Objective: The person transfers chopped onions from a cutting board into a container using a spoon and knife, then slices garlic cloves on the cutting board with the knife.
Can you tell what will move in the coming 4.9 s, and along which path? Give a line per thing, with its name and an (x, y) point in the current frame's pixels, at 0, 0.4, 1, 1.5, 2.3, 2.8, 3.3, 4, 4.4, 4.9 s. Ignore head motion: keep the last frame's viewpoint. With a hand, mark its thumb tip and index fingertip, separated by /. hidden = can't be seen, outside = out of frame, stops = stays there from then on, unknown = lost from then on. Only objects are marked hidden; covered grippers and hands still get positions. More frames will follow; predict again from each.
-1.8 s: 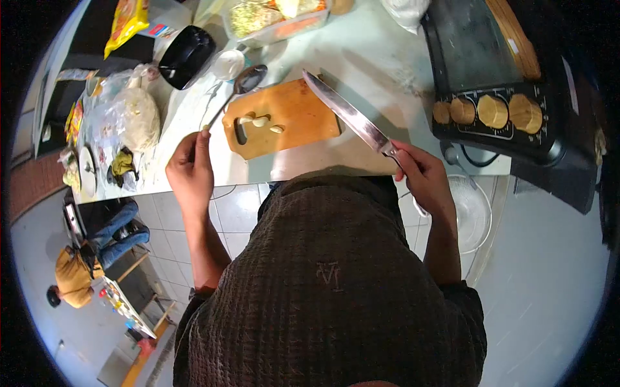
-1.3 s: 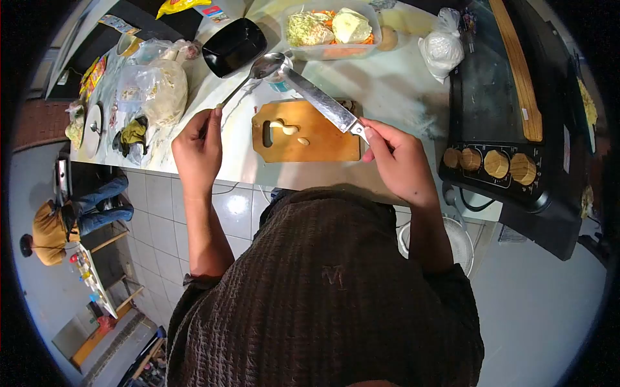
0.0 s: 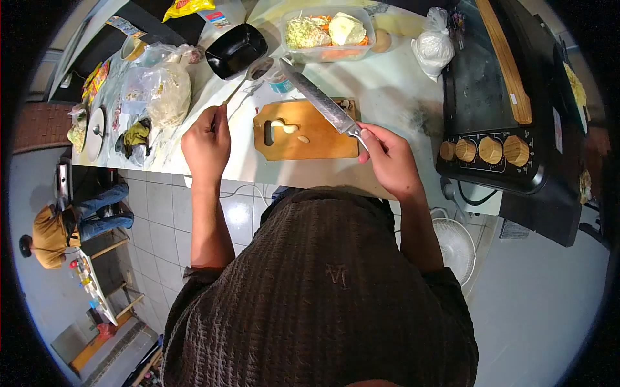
large kitchen knife: (332, 111) (352, 116) (379, 159) (375, 181) (370, 180) (365, 181) (364, 170) (315, 105) (317, 105) (350, 123)
metal spoon: (238, 88) (249, 91) (309, 140) (312, 146) (304, 144) (301, 141) (293, 132) (234, 92) (236, 88) (259, 106)
left hand: (225, 108)/(221, 112) (230, 114)/(228, 116) (289, 153)/(284, 158) (291, 156)/(285, 161) (283, 149)/(276, 155) (280, 147)/(275, 151) (270, 138)/(267, 146) (211, 108)/(215, 117) (216, 104)/(217, 112) (237, 125)/(237, 129)
right hand: (364, 135)/(358, 128) (385, 145)/(378, 134) (398, 192)/(396, 181) (389, 217)/(391, 205) (382, 217)/(385, 204) (377, 217)/(381, 205) (376, 210)/(379, 197) (336, 136)/(338, 122) (341, 136)/(341, 120) (367, 159)/(369, 146)

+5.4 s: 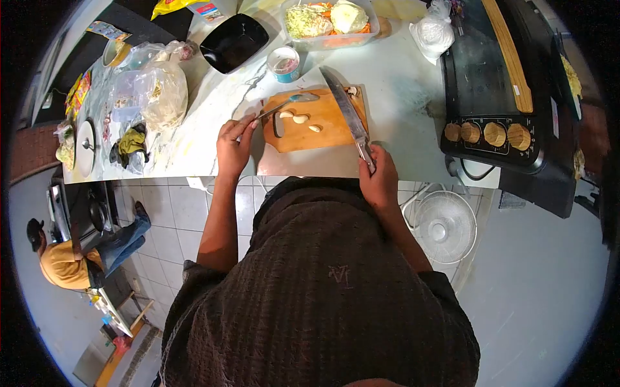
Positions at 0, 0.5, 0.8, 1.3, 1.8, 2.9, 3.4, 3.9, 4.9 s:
right hand: (364, 160)/(372, 148) (396, 233)/(398, 232) (370, 272)/(366, 275) (366, 261)/(362, 264) (367, 259)/(362, 263) (403, 176)/(397, 172) (374, 357)/(341, 369) (355, 194)/(359, 190) (360, 152)/(371, 144)

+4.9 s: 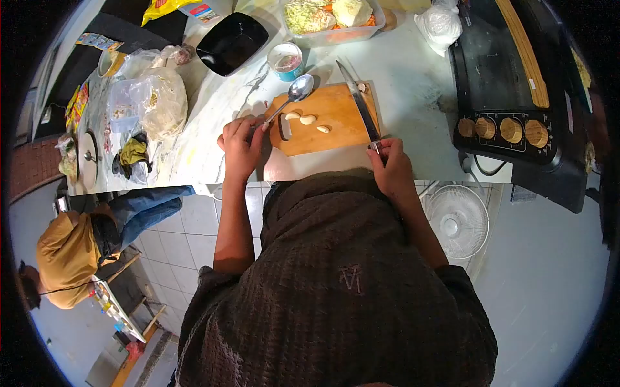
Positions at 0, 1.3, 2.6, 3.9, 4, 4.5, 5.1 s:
large kitchen knife: (367, 120) (364, 129) (359, 132) (356, 131) (355, 131) (360, 134) (354, 130)
peeled garlic clove: (324, 129) (334, 125) (338, 122) (336, 120) (337, 121) (339, 123) (336, 119)
left hand: (265, 130)/(262, 123) (334, 129)/(326, 127) (341, 122)/(332, 125) (340, 121)/(337, 125) (341, 122)/(337, 126) (339, 123)/(336, 127) (336, 124)/(336, 126)
right hand: (372, 152)/(383, 143) (377, 155)/(383, 154) (369, 154)/(373, 164) stops

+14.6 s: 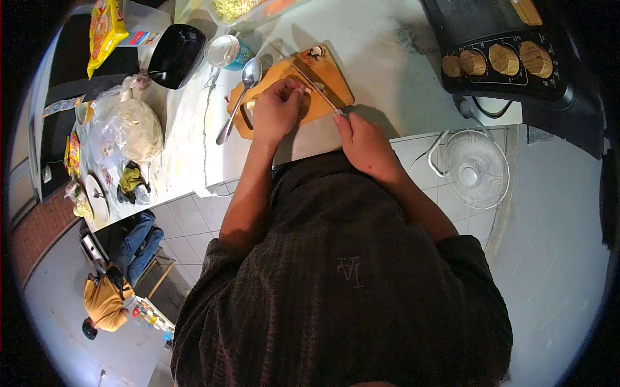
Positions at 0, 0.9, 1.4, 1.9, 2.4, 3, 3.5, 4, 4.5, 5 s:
left hand: (301, 89)/(296, 91) (304, 92)/(299, 97) (304, 95)/(299, 98) (300, 98)/(298, 101) (302, 101)/(298, 102) (302, 103)/(298, 102) (302, 104)/(297, 102) (302, 103)/(298, 102) (304, 101)/(299, 101) (301, 98)/(297, 95)
right hand: (337, 117)/(348, 128) (337, 120)/(348, 130) (335, 124)/(345, 136) (338, 125)/(351, 137) (335, 128)/(346, 137) (336, 127)/(349, 137) (336, 128)/(349, 139) (334, 130)/(347, 139) (335, 128)/(349, 136) (343, 127)/(358, 128)

